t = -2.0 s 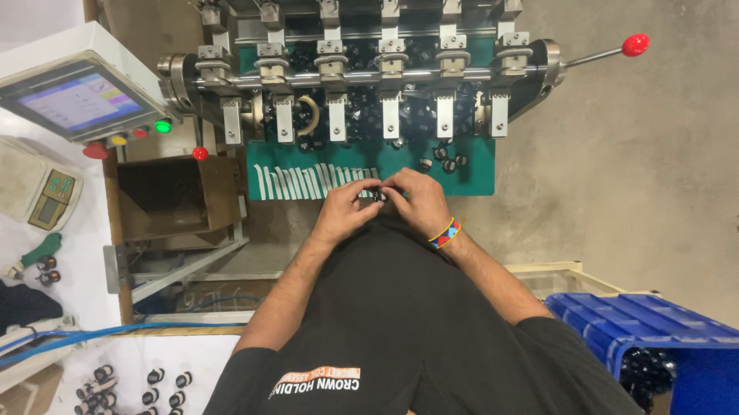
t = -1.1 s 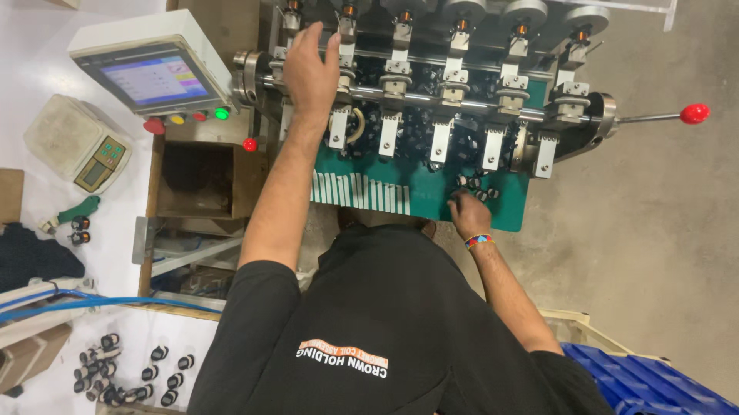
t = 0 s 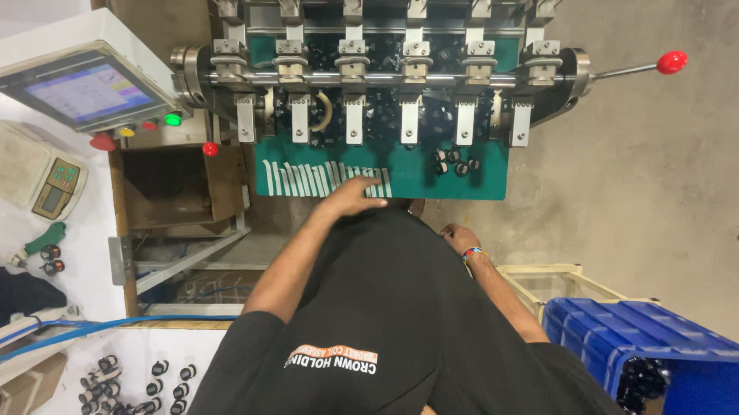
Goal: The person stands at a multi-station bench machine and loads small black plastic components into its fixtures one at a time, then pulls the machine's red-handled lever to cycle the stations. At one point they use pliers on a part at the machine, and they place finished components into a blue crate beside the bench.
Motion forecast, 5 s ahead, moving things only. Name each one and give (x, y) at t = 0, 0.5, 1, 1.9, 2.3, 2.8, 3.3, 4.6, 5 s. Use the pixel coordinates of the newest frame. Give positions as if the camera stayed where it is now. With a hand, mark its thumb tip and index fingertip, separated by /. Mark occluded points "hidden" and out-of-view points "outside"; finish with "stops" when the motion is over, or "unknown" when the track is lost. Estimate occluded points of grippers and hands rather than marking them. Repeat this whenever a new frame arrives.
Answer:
handful of black plastic bobbins: hidden hidden hidden hidden (353, 177) (326, 193) (356, 195) (367, 120) hidden
left hand: (393, 199)/(388, 174) (406, 141)/(386, 98) (403, 133)/(385, 96) (391, 131)/(385, 115) (352, 136)/(378, 150) (321, 164)/(339, 158) (370, 165)/(381, 171) (388, 142)/(380, 109) (453, 164)/(448, 145)
right hand: (429, 226)/(431, 222) (462, 251)/(463, 249) (446, 269)/(448, 260) (435, 263)/(438, 256) (415, 196)/(414, 187) (396, 138)/(416, 131) (396, 147)/(407, 137) (465, 172)/(483, 143) (473, 143)/(460, 120)

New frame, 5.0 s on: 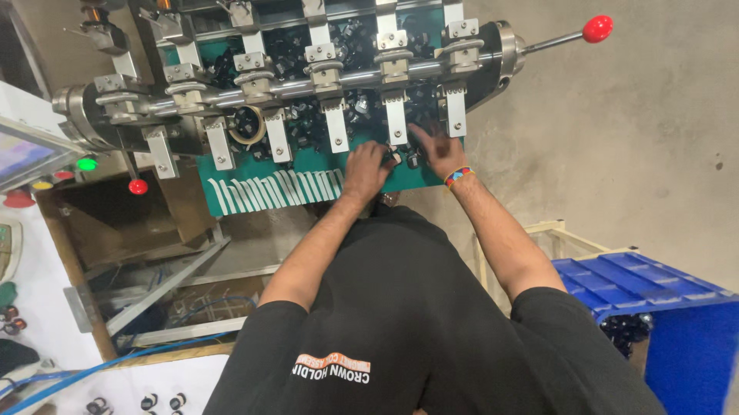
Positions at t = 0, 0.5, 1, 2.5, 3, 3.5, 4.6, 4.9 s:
bunch of white-taped black coils: (404, 156) (409, 151) (419, 149) (418, 153) (414, 160) (402, 157) (397, 146) (397, 143)
left hand: (402, 156)/(393, 136) (407, 161)/(399, 125) (426, 166)/(420, 140) (420, 150)/(415, 128) (409, 173)/(410, 133) (381, 183)/(367, 164) (305, 262)/(295, 265) (298, 277)/(289, 279)
right hand: (417, 132)/(398, 110) (415, 142)/(405, 124) (414, 149)/(417, 128) (421, 147)/(411, 127) (418, 158)/(414, 133) (394, 188)/(382, 149) (387, 164)/(380, 143) (383, 152)/(386, 133)

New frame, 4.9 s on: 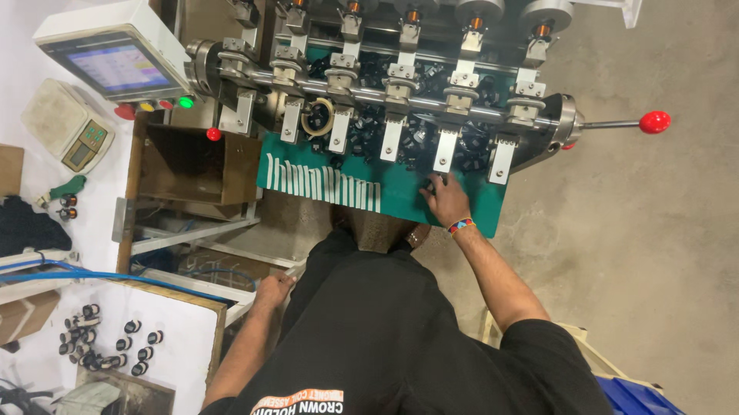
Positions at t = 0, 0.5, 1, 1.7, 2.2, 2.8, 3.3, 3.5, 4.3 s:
bunch of white-taped black coils: (436, 184) (388, 239) (346, 242) (367, 230) (368, 233) (320, 198) (233, 155) (193, 87) outside
bunch of empty black bobbins: hidden hidden hidden hidden hidden hidden outside outside (134, 23)
left hand: (302, 272)/(294, 272) (273, 233)/(271, 233) (306, 101)/(307, 96) (369, 41)/(359, 46) (355, 54)/(357, 57) outside outside outside (145, 22)/(132, 8)
right hand: (421, 188)/(430, 172) (380, 218)/(381, 223) (336, 227)/(341, 229) (355, 214)/(361, 217) (356, 214)/(361, 216) (305, 183)/(307, 188) (221, 132)/(236, 145) (170, 63)/(198, 80) outside

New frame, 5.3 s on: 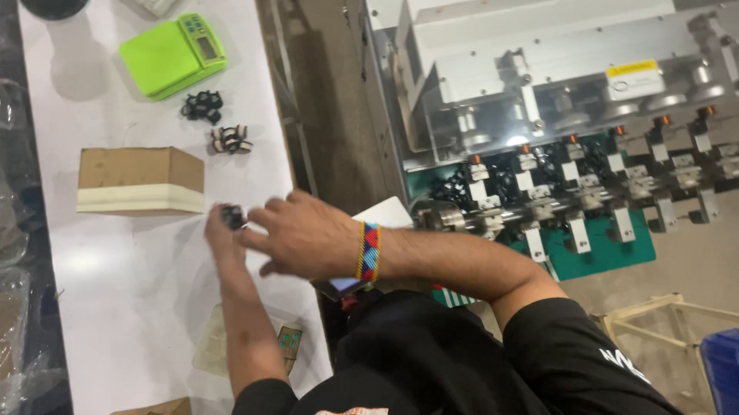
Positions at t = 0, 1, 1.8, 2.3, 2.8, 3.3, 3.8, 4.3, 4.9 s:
bunch of empty black bobbins: (232, 217) (558, 317) (602, 284) (635, 275) (600, 277) (599, 271) (567, 285) (577, 276) (547, 291)
black plastic bobbin: hidden hidden (664, 261) (688, 236) (692, 230) (694, 224) stops
black plastic bobbin: hidden hidden hidden hidden hidden (653, 257) (660, 239) stops
black plastic bobbin: hidden hidden hidden hidden hidden hidden hidden (629, 264) (617, 245)
left hand: (219, 207)/(228, 206) (557, 284)/(574, 301) (609, 261)/(611, 271) (641, 254)/(640, 258) (604, 258)/(598, 259) (600, 248)/(599, 252) (572, 270)/(566, 266) (580, 253)/(579, 261) (552, 272)/(546, 268)
right hand: (276, 274)/(255, 240) (573, 299)/(562, 289) (619, 257)/(609, 253) (655, 240)/(640, 235) (665, 217)/(644, 222) (621, 257)/(611, 247) (628, 228)/(609, 231) (604, 260)/(591, 250) (585, 242)/(573, 238)

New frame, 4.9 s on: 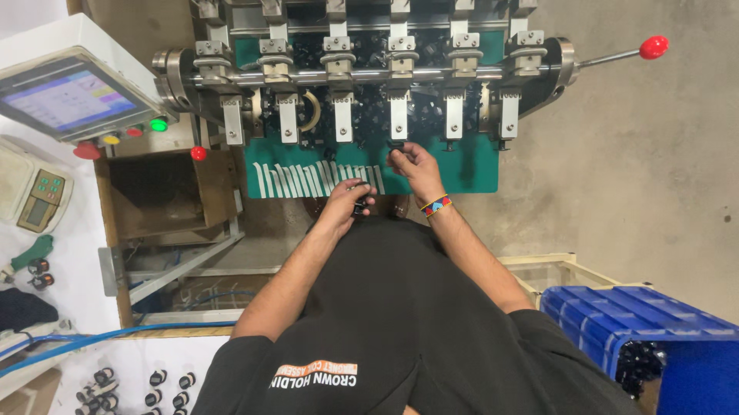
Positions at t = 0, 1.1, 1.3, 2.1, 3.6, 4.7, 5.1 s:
roll of cream tape: (301, 112) (301, 112) (301, 112) (301, 112) (301, 112) (319, 185) (420, 232)
bunch of empty black bobbins: (360, 199) (320, 188) (312, 186) hidden hidden hidden hidden
black plastic bobbin: hidden hidden hidden (303, 168) (290, 154) stops
black plastic bobbin: hidden hidden hidden (280, 194) (235, 155) stops
left hand: (368, 181)/(370, 177) (323, 179)/(326, 170) (319, 185)/(322, 172) (302, 166)/(307, 171) (264, 188)/(266, 184) (320, 200)/(308, 176) (424, 201)/(416, 190)
right hand: (393, 148)/(391, 145) (352, 154)/(354, 148) (355, 155)/(355, 151) (309, 174)/(311, 163) (263, 155)/(261, 157) (314, 201)/(318, 192) (414, 213)/(410, 221)

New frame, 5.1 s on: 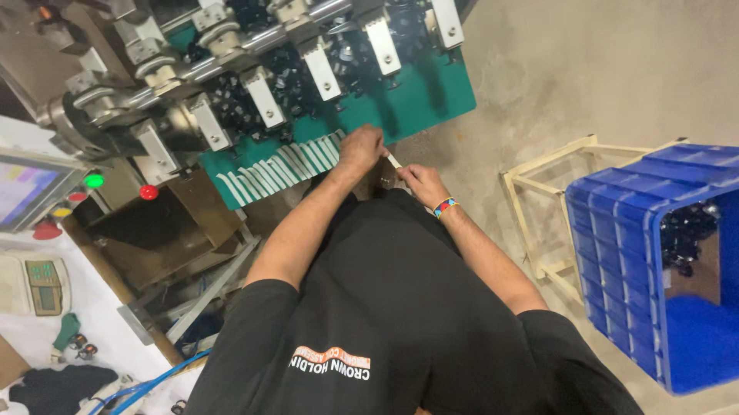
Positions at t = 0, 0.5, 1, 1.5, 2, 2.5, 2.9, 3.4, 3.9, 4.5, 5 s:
roll of cream tape: (405, 179) (407, 158) (397, 169) (396, 169) (395, 170) (387, 162) (389, 170) (374, 172) stops
strip of white tape: (391, 159) (395, 127) (388, 124) stops
strip of white tape: hidden hidden hidden hidden (381, 151) (374, 127) stops
strip of white tape: hidden hidden hidden hidden hidden hidden (375, 145) (367, 131) stops
strip of white tape: hidden hidden hidden hidden hidden hidden hidden hidden hidden (363, 150) (349, 134)
left hand: (396, 145)/(383, 137) (394, 94)/(389, 85) (404, 160)/(390, 147) (385, 106)/(373, 90) (385, 133)/(373, 126) (381, 128)/(363, 101) (375, 114)/(364, 106) (378, 165)/(363, 148) (361, 98)/(355, 96) (361, 117)/(353, 116) (352, 129)/(338, 109)
right hand: (390, 162)/(391, 172) (396, 126)/(395, 146) (379, 163)/(382, 159) (379, 133)/(378, 156) (378, 146)/(372, 157) (364, 150)/(369, 153) (374, 140)/(368, 158) (351, 168)/(357, 165) (360, 144)/(358, 169) (360, 151)/(355, 168) (353, 171)/(362, 173)

